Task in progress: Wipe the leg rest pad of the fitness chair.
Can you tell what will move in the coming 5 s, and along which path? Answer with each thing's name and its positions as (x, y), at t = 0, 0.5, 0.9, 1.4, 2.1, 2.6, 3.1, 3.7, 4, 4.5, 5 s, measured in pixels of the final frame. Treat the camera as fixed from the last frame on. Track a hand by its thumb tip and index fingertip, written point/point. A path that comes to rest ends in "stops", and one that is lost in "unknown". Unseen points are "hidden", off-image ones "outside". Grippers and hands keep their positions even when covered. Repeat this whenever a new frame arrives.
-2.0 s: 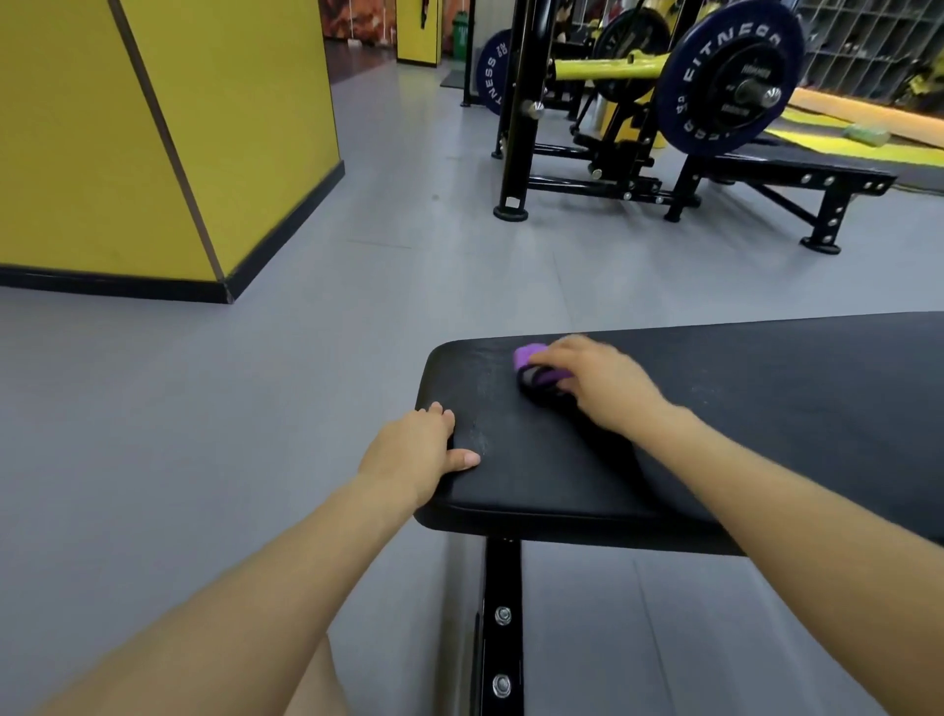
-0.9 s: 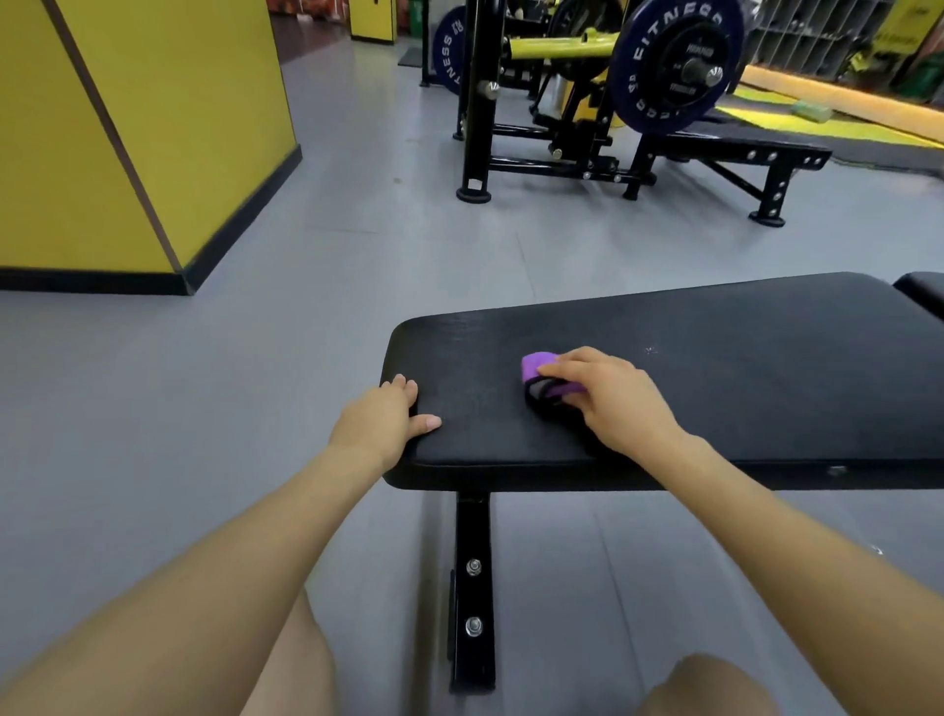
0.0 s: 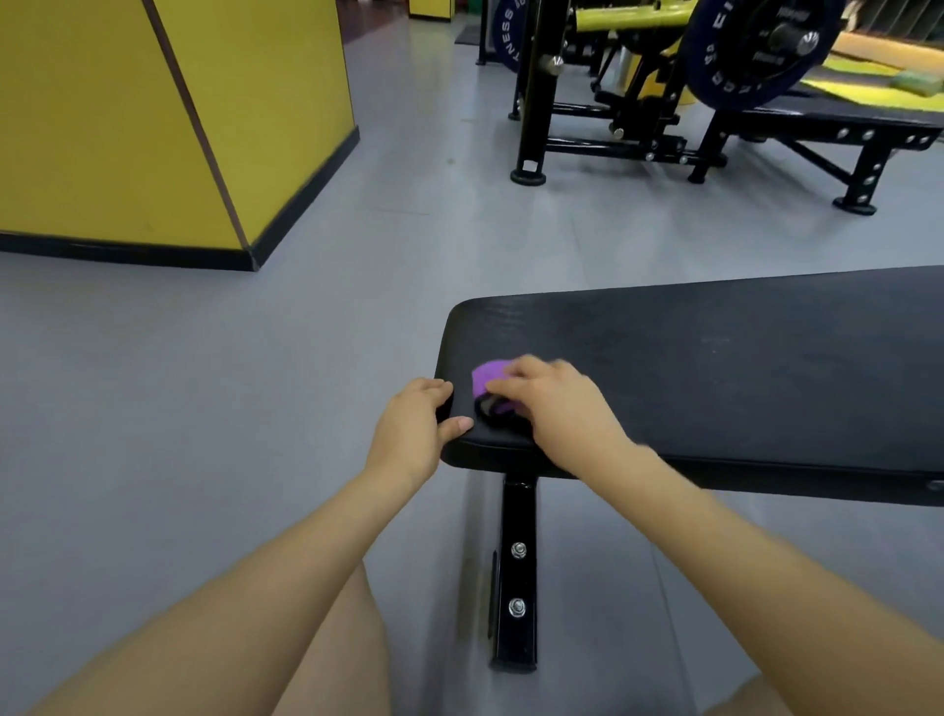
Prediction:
purple cleaning cloth with black trim: (496, 390) (484, 399) (458, 350) (450, 347) (424, 396) (472, 413) (558, 422) (720, 432) (916, 437) (932, 490) (891, 493)
left hand: (467, 414)/(448, 377) (460, 423)/(440, 391) (454, 424)/(434, 394) (439, 419)/(434, 391) (399, 391)/(421, 373) (444, 417)/(461, 402) (500, 409)/(522, 397) (657, 430)/(673, 409) (759, 436)/(781, 413) (841, 448)/(861, 434) (850, 447)/(855, 443)
right hand: (520, 395)/(485, 373) (513, 406)/(474, 379) (478, 353)/(455, 336) (470, 357)/(453, 335) (447, 411)/(421, 386) (508, 460)/(475, 426) (598, 488)/(562, 437) (732, 497)/(716, 449) (931, 477)/(923, 428) (911, 482)/outside (900, 486)/(912, 498)

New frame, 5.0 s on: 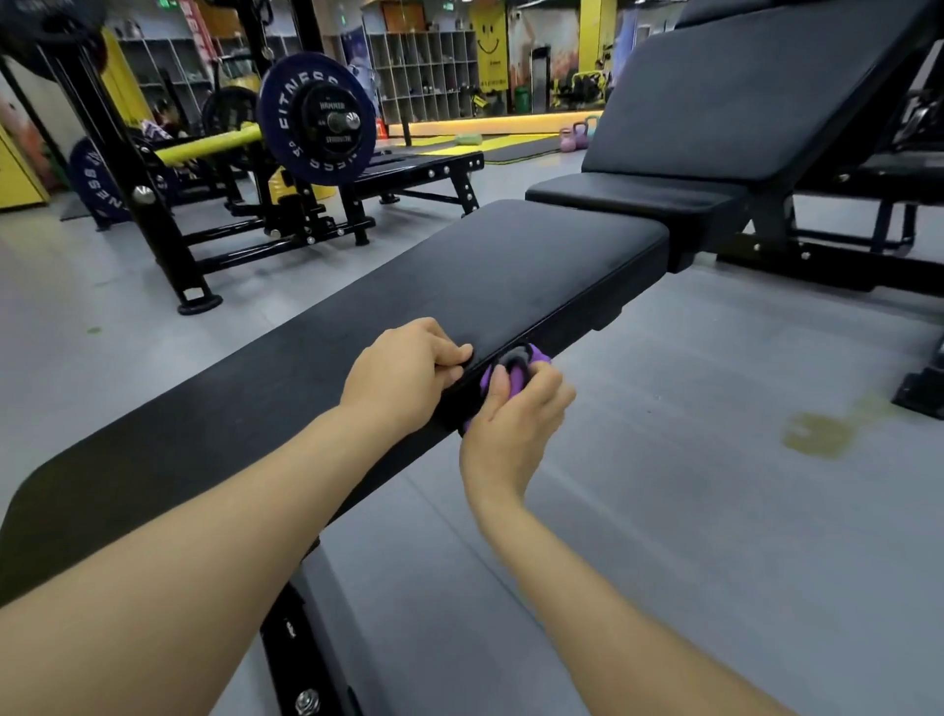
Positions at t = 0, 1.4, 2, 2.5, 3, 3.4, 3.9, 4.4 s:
purple cleaning cloth with black trim: (512, 371) (511, 363) (580, 301) (612, 282) (657, 264) (667, 258) (675, 240) (590, 304)
left hand: (462, 356)/(470, 351) (463, 351)/(460, 361) (467, 343)/(474, 341) (544, 308)/(546, 285) (541, 310)/(548, 292) (543, 312)/(549, 293) (543, 308)/(545, 291) (480, 352)/(496, 316)
right hand: (508, 361)/(527, 365) (519, 341)/(536, 349) (595, 286)/(606, 301) (621, 265)/(632, 270) (675, 236)/(673, 244) (697, 231)/(687, 239) (703, 221)/(692, 233) (600, 293)/(611, 282)

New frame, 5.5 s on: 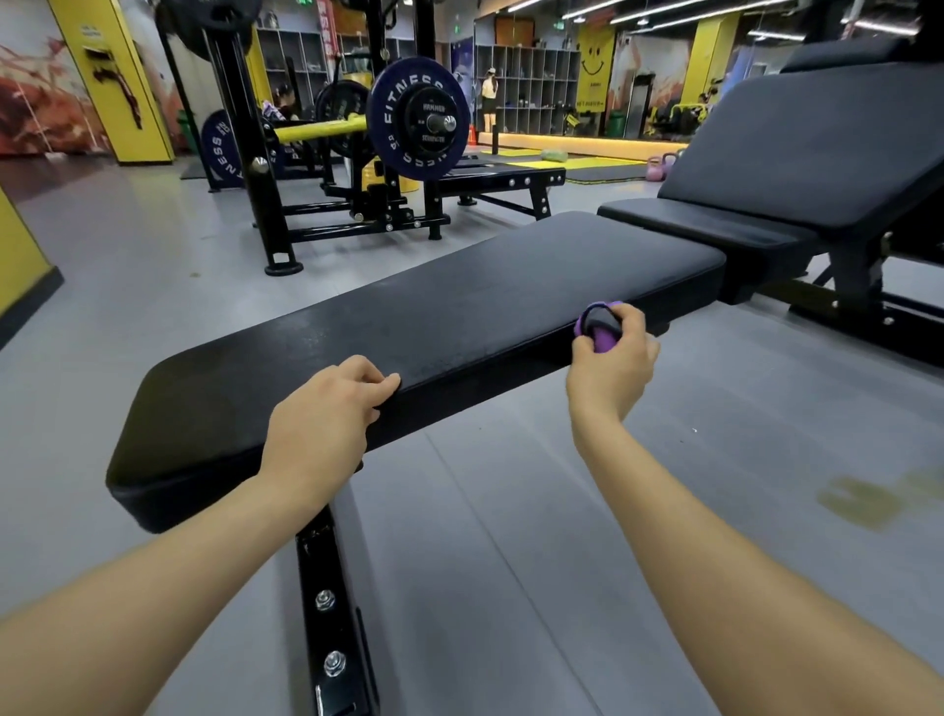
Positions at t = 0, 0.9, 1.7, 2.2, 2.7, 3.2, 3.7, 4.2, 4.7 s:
purple cleaning cloth with black trim: (599, 326) (547, 360) (331, 448) (337, 446) (176, 538) (119, 576) (102, 537) (141, 346) (324, 228)
left hand: (356, 421)/(399, 376) (329, 416)/(358, 385) (152, 486)/(170, 455) (125, 497)/(129, 465) (115, 503)/(129, 468) (101, 519)/(117, 473) (84, 517)/(112, 479) (28, 384)/(45, 376) (222, 214)/(234, 253)
right hand: (589, 340)/(609, 304) (534, 376)/(550, 344) (321, 472)/(324, 435) (317, 472)/(329, 434) (188, 572)/(165, 529) (144, 601)/(117, 563) (119, 562)/(79, 517) (141, 346)/(127, 313) (323, 226)/(337, 207)

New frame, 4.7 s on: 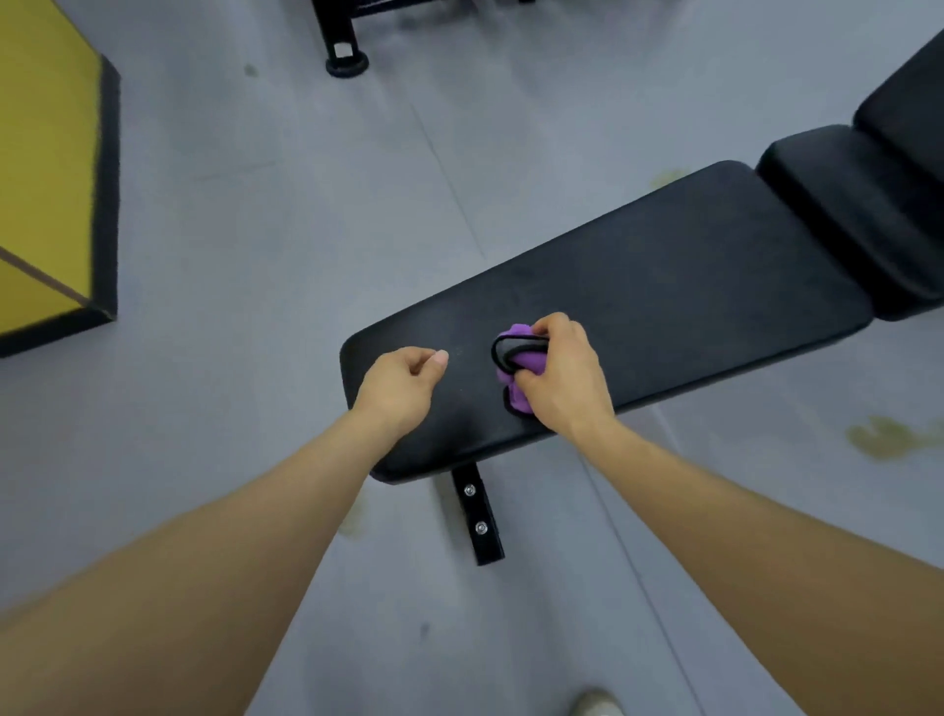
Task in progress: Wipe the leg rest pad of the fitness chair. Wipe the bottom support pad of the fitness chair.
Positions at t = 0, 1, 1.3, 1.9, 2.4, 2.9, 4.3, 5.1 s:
purple cleaning cloth with black trim: (521, 362) (450, 182) (511, 157) (511, 61) (584, 87) (645, 86) (652, 197) (581, 224)
left hand: (440, 345)/(439, 349) (427, 158)/(440, 182) (496, 121)/(502, 153) (555, 28)/(535, 58) (605, 76)/(601, 84) (670, 77)/(666, 88) (658, 183)/(667, 186) (590, 215)/(595, 211)
right hand: (521, 365)/(528, 332) (470, 154)/(483, 159) (539, 135)/(544, 141) (519, 42)/(532, 42) (600, 62)/(617, 74) (658, 115)/(674, 135) (604, 212)/(634, 220) (534, 248)/(554, 250)

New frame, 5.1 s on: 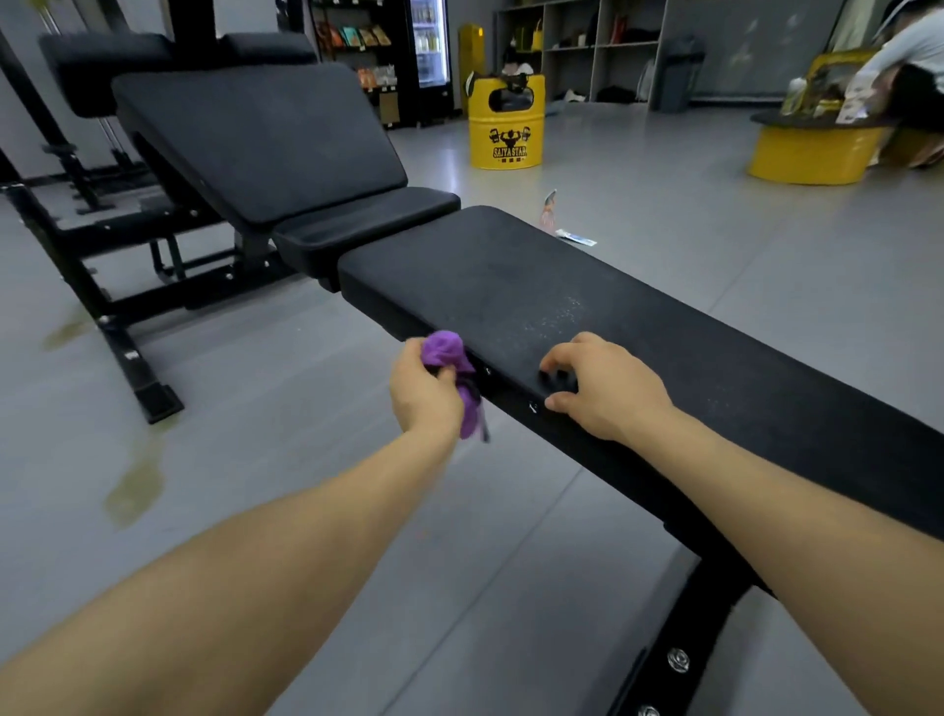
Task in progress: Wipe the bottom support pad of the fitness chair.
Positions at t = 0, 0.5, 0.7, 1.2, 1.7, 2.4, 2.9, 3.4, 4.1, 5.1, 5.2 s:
purple cleaning cloth with black trim: (454, 375) (478, 387) (470, 380) (473, 378) (491, 442) (496, 391) (541, 430) (532, 430) (802, 618) outside outside
left hand: (437, 368)/(445, 349) (464, 384)/(472, 369) (457, 379)/(459, 361) (462, 366)/(467, 356) (487, 420)/(487, 412) (461, 414)/(467, 373) (469, 428)/(483, 372) (470, 430)/(479, 373) (513, 457)/(510, 392) (726, 624)/(801, 585) (751, 626)/(829, 587)
right hand: (543, 394)/(540, 365) (546, 392)/(540, 364) (549, 392)/(543, 367) (552, 395)/(546, 371) (521, 415)/(512, 387) (521, 406)/(519, 410) (559, 454)/(560, 444) (546, 439)/(558, 444) (871, 677)/(804, 646) outside outside

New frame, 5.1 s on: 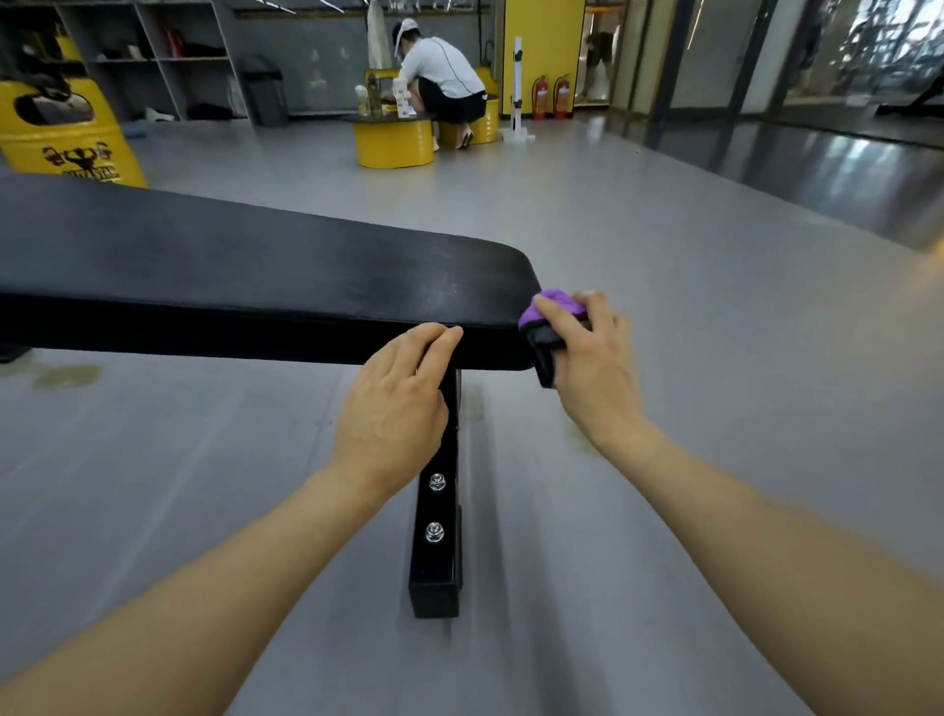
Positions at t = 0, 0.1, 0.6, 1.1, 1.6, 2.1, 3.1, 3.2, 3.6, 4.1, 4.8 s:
purple cleaning cloth with black trim: (549, 325) (565, 380) (549, 369) (440, 386) outside outside outside outside outside outside outside
left hand: (425, 399)/(445, 334) (438, 388)/(458, 325) (442, 395)/(479, 337) (342, 398)/(369, 333) outside outside outside outside outside outside outside
right hand: (559, 343)/(542, 301) (580, 382)/(557, 348) (555, 358)/(556, 341) (445, 372)/(433, 343) outside outside outside outside outside outside outside

